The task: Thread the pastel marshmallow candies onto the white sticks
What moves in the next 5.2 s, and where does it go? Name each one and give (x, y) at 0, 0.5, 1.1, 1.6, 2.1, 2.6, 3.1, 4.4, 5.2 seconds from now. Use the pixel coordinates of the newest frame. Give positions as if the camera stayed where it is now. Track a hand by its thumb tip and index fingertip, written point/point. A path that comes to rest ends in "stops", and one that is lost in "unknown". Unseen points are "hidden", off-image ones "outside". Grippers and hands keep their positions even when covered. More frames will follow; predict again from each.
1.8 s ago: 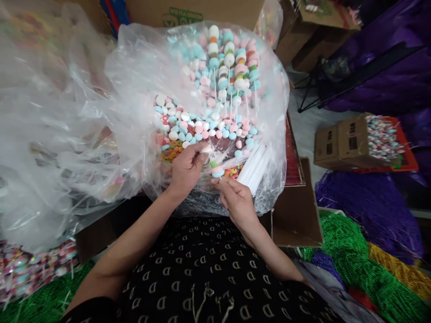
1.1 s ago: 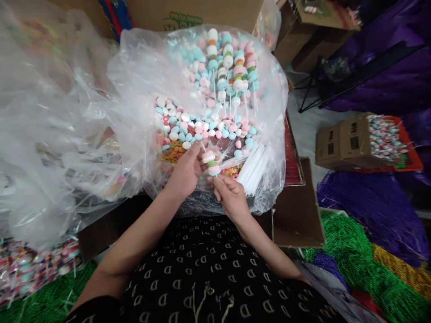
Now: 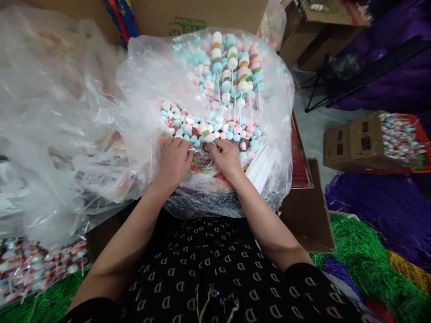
white stick with stacked pastel candies: (207, 134) (196, 131) (214, 142) (236, 143) (221, 152) (211, 163) (211, 162) (204, 162) (209, 159)
orange gummy ring: hidden hidden hidden hidden (194, 141) (196, 145) (202, 149) hidden hidden
left hand: (191, 150)/(192, 150) (185, 145)/(184, 143) (205, 157)/(209, 154) (204, 148)/(205, 154) (199, 142)/(192, 143) (196, 144)/(191, 144) (202, 149)/(200, 149) (189, 137)/(181, 139) (200, 150)/(199, 148)
right hand: (208, 142)/(212, 153) (196, 145)/(201, 148) (209, 154)/(212, 159) (231, 153)/(230, 165) (224, 166)/(226, 183) (217, 177)/(216, 187) (215, 176)/(216, 188) (209, 174)/(212, 189) (211, 167)/(213, 186)

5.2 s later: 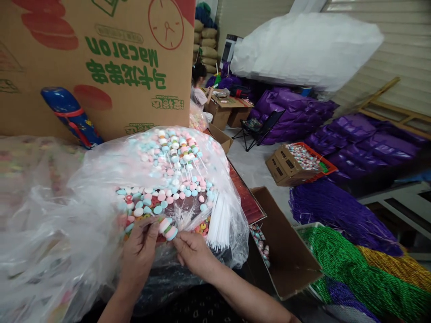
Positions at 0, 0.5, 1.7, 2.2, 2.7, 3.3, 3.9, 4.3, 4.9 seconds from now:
white stick with stacked pastel candies: (168, 229) (189, 207) (171, 212) (164, 216) (178, 199) (178, 200) (175, 201) (177, 201) (174, 231)
white marshmallow: (165, 235) (165, 235) (165, 235) (167, 235) (171, 224) (172, 223) (170, 224) (171, 224) (159, 222)
orange gummy ring: hidden (185, 197) (161, 207) (155, 210) (172, 190) (172, 190) (169, 192) (172, 191) (168, 224)
left hand: (157, 223)/(158, 220) (157, 221)/(160, 219) (166, 220)/(167, 217) (163, 221)/(164, 225) (163, 222)/(164, 218) (164, 219)/(169, 219) (167, 219)/(167, 219) (178, 228)/(172, 217) (161, 218)/(161, 213)
right hand: (169, 237)/(178, 255) (192, 221)/(195, 232) (175, 223)/(177, 228) (171, 234)/(171, 235) (175, 222)/(179, 220) (174, 222)/(177, 220) (174, 222)/(177, 221) (175, 219)/(175, 221) (183, 250)/(183, 261)

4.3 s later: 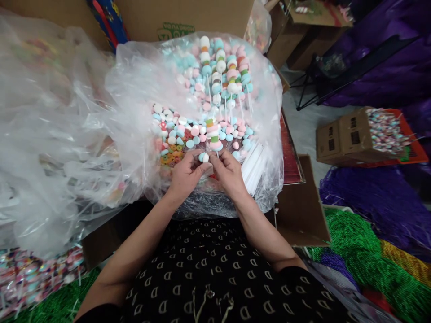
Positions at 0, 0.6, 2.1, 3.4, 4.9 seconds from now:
white stick with stacked pastel candies: (213, 136) (206, 165) stops
white marshmallow: (205, 157) (195, 149) (193, 149) (198, 151) hidden
orange gummy ring: (209, 123) (201, 157) (202, 158) (203, 159) hidden
left hand: (210, 163)/(204, 153) (196, 147)/(195, 145) (195, 147)/(194, 142) (200, 154)/(203, 148) (203, 134)/(198, 150)
right hand: (208, 154)/(206, 157) (215, 183)/(211, 192) (218, 182)/(212, 190) (211, 179)/(205, 186) (206, 172)/(206, 186)

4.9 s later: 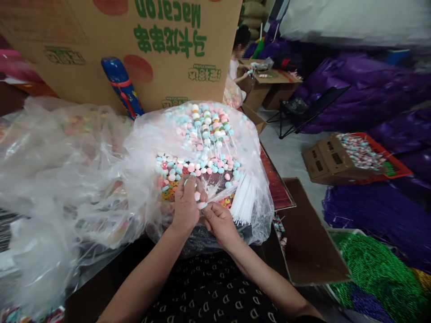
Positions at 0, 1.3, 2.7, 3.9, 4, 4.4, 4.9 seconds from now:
white stick with stacked pastel candies: (199, 198) hidden (201, 115) stops
white stick: hidden hidden hidden (215, 183) (206, 181) (183, 175) (207, 179)
left hand: (197, 174)/(194, 186) (195, 191)/(199, 184) (198, 193)/(201, 189) (180, 181)/(185, 180) (174, 182)/(180, 179) (175, 182)/(179, 178) (195, 189)/(192, 186)

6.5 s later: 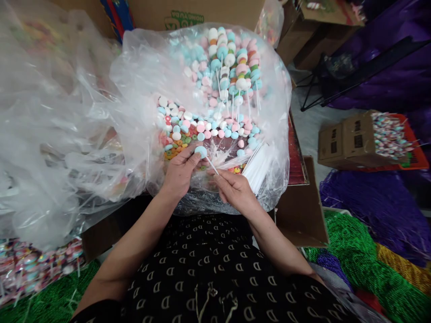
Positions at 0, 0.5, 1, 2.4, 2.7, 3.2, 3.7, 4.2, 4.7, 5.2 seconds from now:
white stick: (212, 166) (211, 168) (213, 173) (226, 154) (223, 158) (213, 165) (211, 166) (230, 159) (227, 169) (220, 170)
pair of blue marshmallows: (201, 152) (201, 152) (205, 159) (229, 164) (227, 167) (217, 172) (215, 172) (233, 166) (231, 176) (225, 176)
left hand: (203, 153)/(202, 144) (202, 155)/(203, 145) (204, 160)/(207, 152) (193, 154)/(194, 156) (193, 162)/(194, 161) (197, 143)/(196, 142) (198, 145)/(198, 148) (221, 171)/(220, 173) (216, 155)/(212, 157) (208, 152)/(207, 152)
right hand: (210, 174)/(200, 175) (210, 176)/(201, 179) (209, 175)/(200, 178) (227, 168)/(222, 178) (226, 171)/(221, 181) (217, 178)/(213, 189) (215, 178)/(213, 189) (233, 173)/(226, 181) (233, 182)/(226, 192) (224, 184)/(220, 192)

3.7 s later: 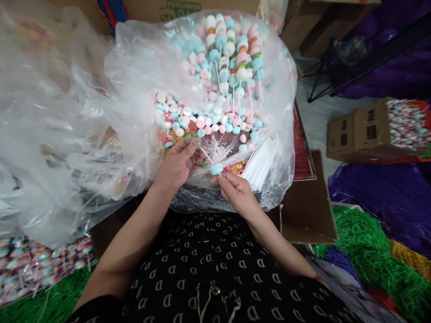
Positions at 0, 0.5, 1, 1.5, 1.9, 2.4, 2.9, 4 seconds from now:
white stick: (211, 162) (231, 154) (229, 165) (221, 166) (224, 167) (222, 165) (222, 165) (241, 151)
pair of blue marshmallows: (216, 169) (234, 162) (233, 172) (226, 173) (228, 173) (226, 172) (226, 172) (243, 162)
left hand: (198, 141)/(198, 144) (222, 167)/(222, 169) (216, 151)/(213, 153) (208, 148)/(208, 148) (213, 150)/(214, 148) (211, 145)/(210, 145) (212, 150)/(215, 149) (192, 157)/(194, 159)
right hand: (216, 175)/(214, 186) (235, 169)/(227, 177) (234, 179)/(228, 188) (225, 180)/(222, 189) (226, 181)/(222, 189) (225, 179)/(221, 188) (226, 178)/(220, 188) (241, 168)/(234, 174)

